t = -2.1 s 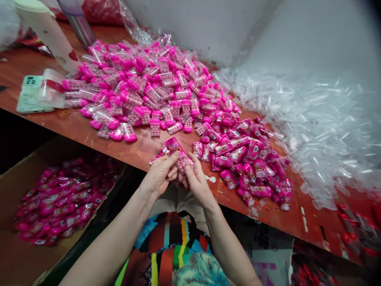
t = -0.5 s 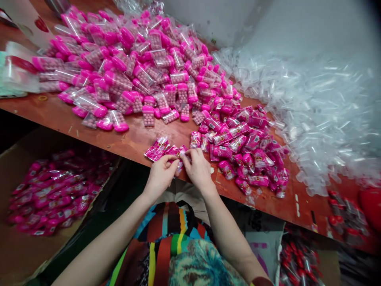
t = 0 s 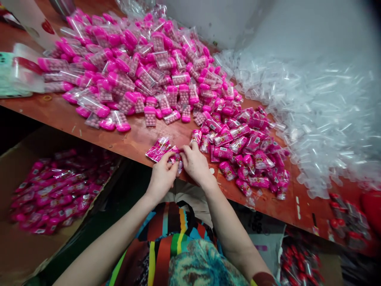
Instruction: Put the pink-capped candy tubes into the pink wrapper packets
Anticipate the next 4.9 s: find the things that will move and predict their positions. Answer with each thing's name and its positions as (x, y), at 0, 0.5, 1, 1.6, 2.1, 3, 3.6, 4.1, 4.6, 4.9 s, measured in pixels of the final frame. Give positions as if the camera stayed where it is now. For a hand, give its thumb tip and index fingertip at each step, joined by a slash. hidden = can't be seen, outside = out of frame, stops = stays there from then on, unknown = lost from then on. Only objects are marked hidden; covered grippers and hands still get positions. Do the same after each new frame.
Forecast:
pink wrapper packet: (176, 155) (179, 149) (182, 150) (169, 137) (158, 130) (163, 146) (164, 145) (163, 147) (171, 148) (172, 149)
pink-capped candy tube: hidden hidden hidden (199, 116) (186, 136) (179, 158) (178, 161) (181, 160) (185, 159) (185, 158)
left hand: (181, 162)/(179, 155) (186, 154)/(181, 160) (187, 152)/(181, 162) (174, 143)/(170, 152) (161, 134)/(155, 143) (179, 151)/(175, 162) (170, 148)/(174, 164) (168, 147)/(171, 155) (173, 147)/(176, 154) (175, 147)/(178, 156)
right hand: (182, 153)/(180, 149) (189, 152)/(190, 150) (189, 152)/(187, 159) (198, 113)/(204, 115) (187, 129)/(187, 120) (174, 164)/(183, 146) (183, 164)/(181, 155) (191, 160)/(183, 151) (186, 169)/(188, 153) (186, 169)/(190, 153)

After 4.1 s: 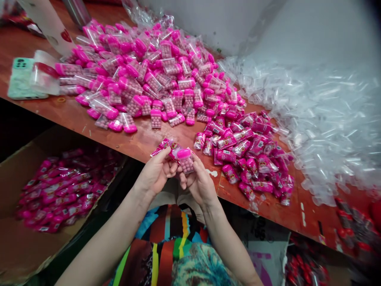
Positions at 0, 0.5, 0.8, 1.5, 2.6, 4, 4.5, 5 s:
pink wrapper packet: (170, 148) (176, 150) (178, 150) (181, 149) (185, 154) (213, 185) (233, 245) (238, 261)
pink-capped candy tube: (186, 161) (190, 160) (190, 160) (189, 164) (199, 164) (239, 202) (263, 259) (249, 256)
left hand: (174, 148)/(177, 157) (179, 148)/(181, 155) (180, 149)/(183, 157) (188, 152)/(188, 162) (195, 161)/(196, 176) (214, 189)/(205, 188) (230, 254)/(223, 244) (240, 269)/(233, 260)
right hand: (196, 162)/(188, 152) (191, 170)/(193, 154) (191, 170)/(195, 154) (188, 175)/(190, 161) (199, 171)/(201, 159) (241, 204)/(237, 200) (250, 259)/(261, 241) (230, 258)/(254, 243)

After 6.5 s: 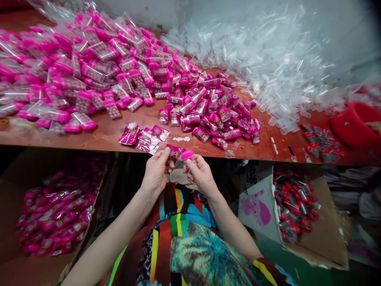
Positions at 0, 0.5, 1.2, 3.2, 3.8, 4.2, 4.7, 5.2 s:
pink wrapper packet: (174, 152) (174, 156) (175, 157) (173, 146) (170, 143) (167, 144) (169, 145) (166, 146)
pink-capped candy tube: (188, 159) (187, 161) (187, 164) (179, 162) (178, 157) (174, 155) stops
left hand: (171, 148)/(171, 156) (170, 148)/(171, 155) (171, 149)/(173, 158) (181, 154)/(182, 160) (174, 151)/(177, 161) (173, 148)/(175, 158) (170, 146)/(172, 159) (173, 149)/(174, 159)
right hand: (188, 160)/(188, 160) (187, 159)/(188, 152) (185, 163)/(186, 155) (182, 163)/(185, 152) (183, 155)/(182, 149) (180, 158)/(181, 148) (174, 160)/(177, 149) (179, 160)/(179, 151)

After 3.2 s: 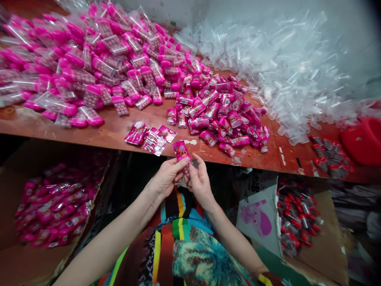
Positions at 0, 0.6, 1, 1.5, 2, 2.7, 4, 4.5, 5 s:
pink wrapper packet: (180, 149) (178, 146) (175, 147) (177, 148) (173, 149) (173, 151) (177, 153) (179, 155) (182, 159)
pink-capped candy tube: (185, 167) (184, 162) (181, 159) (182, 160) (179, 161) (178, 160) (182, 163) (181, 159) (183, 161)
left hand: (189, 159)/(189, 165) (182, 155)/(184, 165) (180, 152)/(182, 162) (178, 150)/(178, 163) (181, 153)/(180, 163) (180, 157)/(180, 166) (182, 159)/(183, 167) (186, 162)/(183, 171) (193, 170)/(192, 162)
right hand: (188, 168)/(191, 156) (190, 160)/(189, 153) (187, 163)/(188, 152) (181, 165)/(184, 152) (185, 164)/(186, 154) (182, 166)/(183, 154) (187, 161)/(186, 153) (188, 160)/(182, 152) (185, 155)/(180, 155)

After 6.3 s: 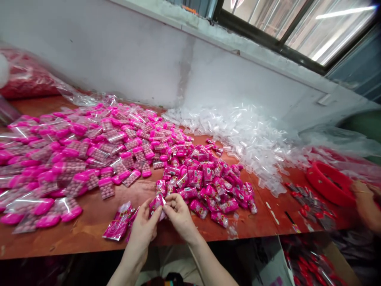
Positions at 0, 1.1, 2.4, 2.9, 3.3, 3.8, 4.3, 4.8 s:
pink wrapper packet: (157, 203) (144, 208) (75, 232) (152, 208) (163, 209) (164, 210) (164, 210) (165, 212)
pink-capped candy tube: hidden hidden (118, 203) (164, 221) (186, 216) (177, 219) (176, 223) (178, 222)
left hand: (164, 206)/(157, 198) (146, 212)/(145, 225) (86, 228)/(84, 242) (161, 214)/(161, 214) (169, 212)/(166, 217) (168, 213)/(168, 221) (167, 212)/(168, 222) (170, 214)/(173, 228)
right hand: (163, 206)/(166, 201) (150, 211)/(150, 210) (119, 211)/(117, 198) (162, 241)/(161, 207) (187, 217)/(188, 214) (180, 219)/(180, 219) (177, 222)/(178, 220) (182, 217)/(181, 219)

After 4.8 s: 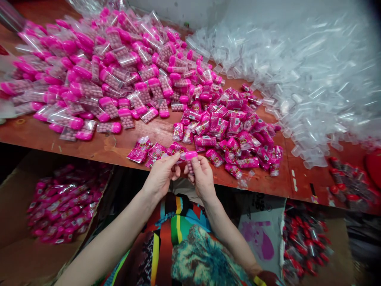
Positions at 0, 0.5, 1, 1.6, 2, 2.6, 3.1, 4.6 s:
pink wrapper packet: (177, 150) (178, 149) (175, 151) (176, 149) (175, 150) (172, 149) (174, 146) (174, 143)
pink-capped candy tube: (189, 161) (188, 164) (187, 162) (187, 166) (185, 162) (180, 161) (181, 162) (177, 148)
left hand: (182, 153)/(183, 165) (181, 152)/(182, 163) (184, 154)/(186, 169) (186, 156)/(183, 170) (185, 157)/(184, 169) (181, 153)/(181, 164) (183, 154)/(182, 165) (180, 147)/(173, 135)
right hand: (194, 158)/(192, 160) (191, 159)/(189, 164) (185, 162)/(189, 151) (193, 161)/(190, 153) unknown

